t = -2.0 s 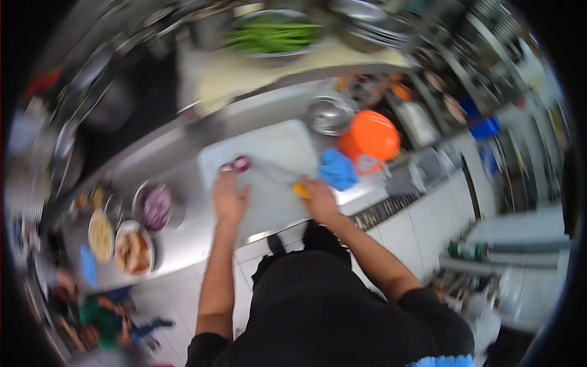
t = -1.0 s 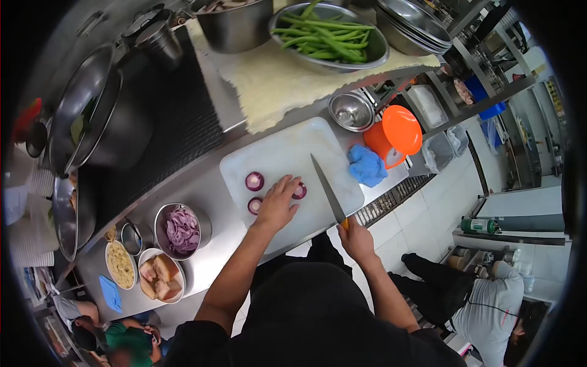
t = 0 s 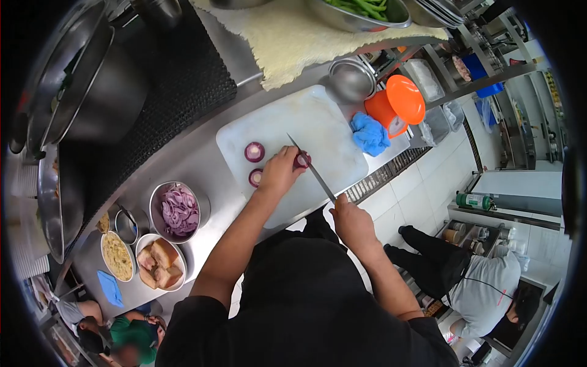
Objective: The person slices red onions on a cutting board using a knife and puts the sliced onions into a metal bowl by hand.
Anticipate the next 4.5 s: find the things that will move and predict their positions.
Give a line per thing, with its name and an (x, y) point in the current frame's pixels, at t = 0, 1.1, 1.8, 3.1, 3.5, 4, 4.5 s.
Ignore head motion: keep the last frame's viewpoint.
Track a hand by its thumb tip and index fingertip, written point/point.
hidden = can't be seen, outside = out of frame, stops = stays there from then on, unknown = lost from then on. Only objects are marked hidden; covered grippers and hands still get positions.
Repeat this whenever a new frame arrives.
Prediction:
knife with yellow handle: (316, 172) (299, 151) (293, 146) (291, 148) (299, 151) stops
right hand: (332, 211)/(342, 207) (317, 187)/(328, 183) (309, 187)/(321, 183) (306, 190)/(317, 184) (315, 185)/(325, 179) (314, 189)/(325, 182) (309, 192)/(319, 187)

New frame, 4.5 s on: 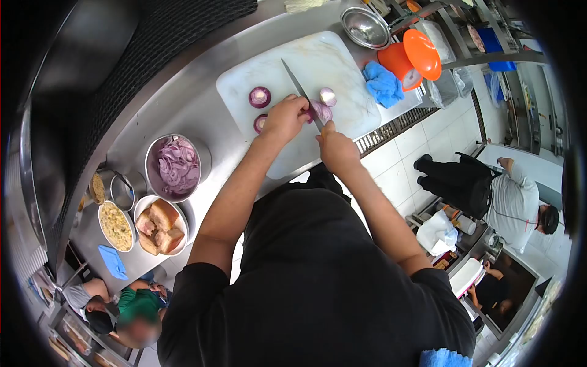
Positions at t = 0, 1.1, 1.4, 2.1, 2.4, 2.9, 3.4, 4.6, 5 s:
knife with yellow handle: (305, 95) (305, 100) (303, 95) (302, 98) (302, 96) (303, 100) (302, 99) (324, 100) (322, 97)
red onion half: (327, 96) (327, 96) (327, 96) (327, 96) (327, 96) (327, 96) (327, 96) (309, 105) (314, 115)
left hand: (305, 116)/(304, 110) (303, 116)/(303, 112) (303, 114)/(302, 108) (302, 115)/(301, 111) (303, 116)/(301, 112) (301, 115)/(301, 112) (300, 114)/(300, 111) (312, 101)/(309, 91) (317, 117)/(320, 105)
right hand: (320, 138)/(331, 134) (319, 140)/(331, 134) (318, 135)/(329, 129) (314, 141)/(326, 137) (316, 136)/(328, 131) (318, 141)/(331, 137) (318, 141)/(331, 137) (337, 138)/(346, 136) (335, 136)/(345, 134)

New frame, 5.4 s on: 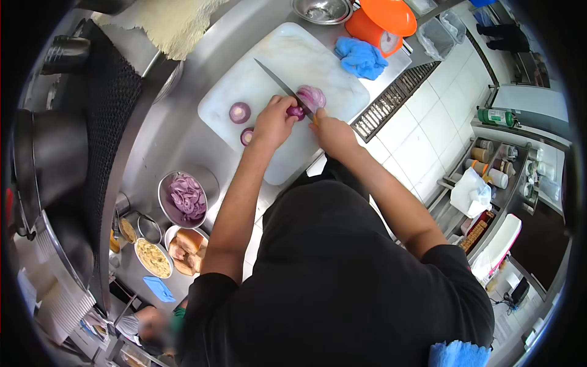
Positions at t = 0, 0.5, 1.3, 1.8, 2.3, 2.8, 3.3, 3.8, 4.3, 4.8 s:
knife with yellow handle: (287, 90) (287, 90) (288, 96) (283, 92) (282, 94) (287, 95) (293, 106) (289, 102) (282, 97) (278, 94)
right hand: (313, 128)/(322, 122) (313, 125)/(322, 116) (315, 131)/(325, 121) (308, 131)/(319, 123) (307, 131)/(318, 124) (313, 131)/(323, 121) (322, 141)/(332, 133) (313, 137)/(324, 126) (309, 134)/(318, 125) (306, 132)/(316, 123)

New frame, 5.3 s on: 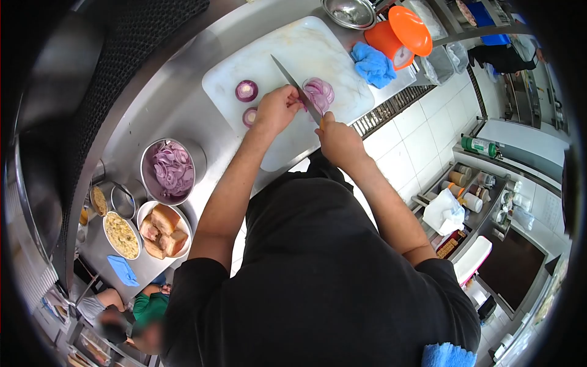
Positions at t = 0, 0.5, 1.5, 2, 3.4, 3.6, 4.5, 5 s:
knife with yellow handle: (299, 91) (294, 86) (298, 98) (314, 86) (293, 87) stops
peeled red onion: (250, 117) (250, 117) (257, 117) (299, 102) (294, 108) stops
left hand: (299, 105)/(296, 98) (300, 105)/(297, 98) (266, 115)/(263, 97) (300, 115)/(297, 93) (295, 116)/(290, 99) stops
right hand: (318, 133)/(330, 126) (315, 127)/(325, 120) (317, 139)/(328, 132) (332, 127)/(343, 121) (318, 126)/(328, 118) (316, 130)/(326, 123) (311, 125)/(320, 117) (311, 129)/(322, 122)

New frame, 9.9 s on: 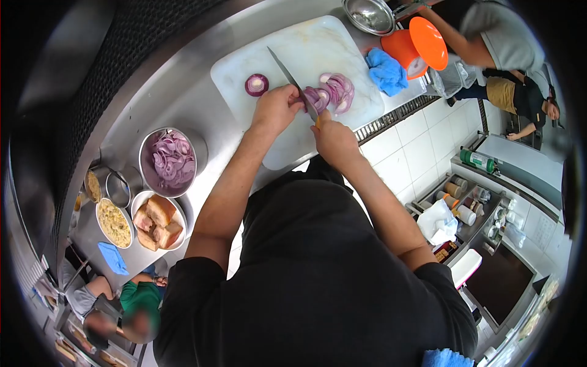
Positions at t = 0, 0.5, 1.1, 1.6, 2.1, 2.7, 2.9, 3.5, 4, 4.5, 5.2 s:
knife with yellow handle: (294, 84) (306, 77) (315, 85) (297, 99) (293, 94) (297, 92) (299, 93) (307, 105) (292, 89) (303, 101) (302, 101)
peeled red onion: (257, 84) (257, 84) (300, 109) stops
left hand: (300, 105)/(295, 98) (299, 105)/(296, 91) (304, 120)/(300, 97) (298, 120)/(293, 103) (298, 121)/(293, 104) (302, 123)/(298, 102) (303, 123)/(298, 101) (299, 116)/(297, 105) stops
right hand: (314, 130)/(326, 122) (321, 122)/(333, 116) (332, 129)/(342, 122) (323, 143)/(333, 136) (314, 137)/(324, 130) (319, 131)/(329, 123) (322, 134)/(331, 126) (332, 149)/(341, 141) (313, 132)/(323, 127) (325, 148)/(336, 142) (322, 146)/(334, 140)

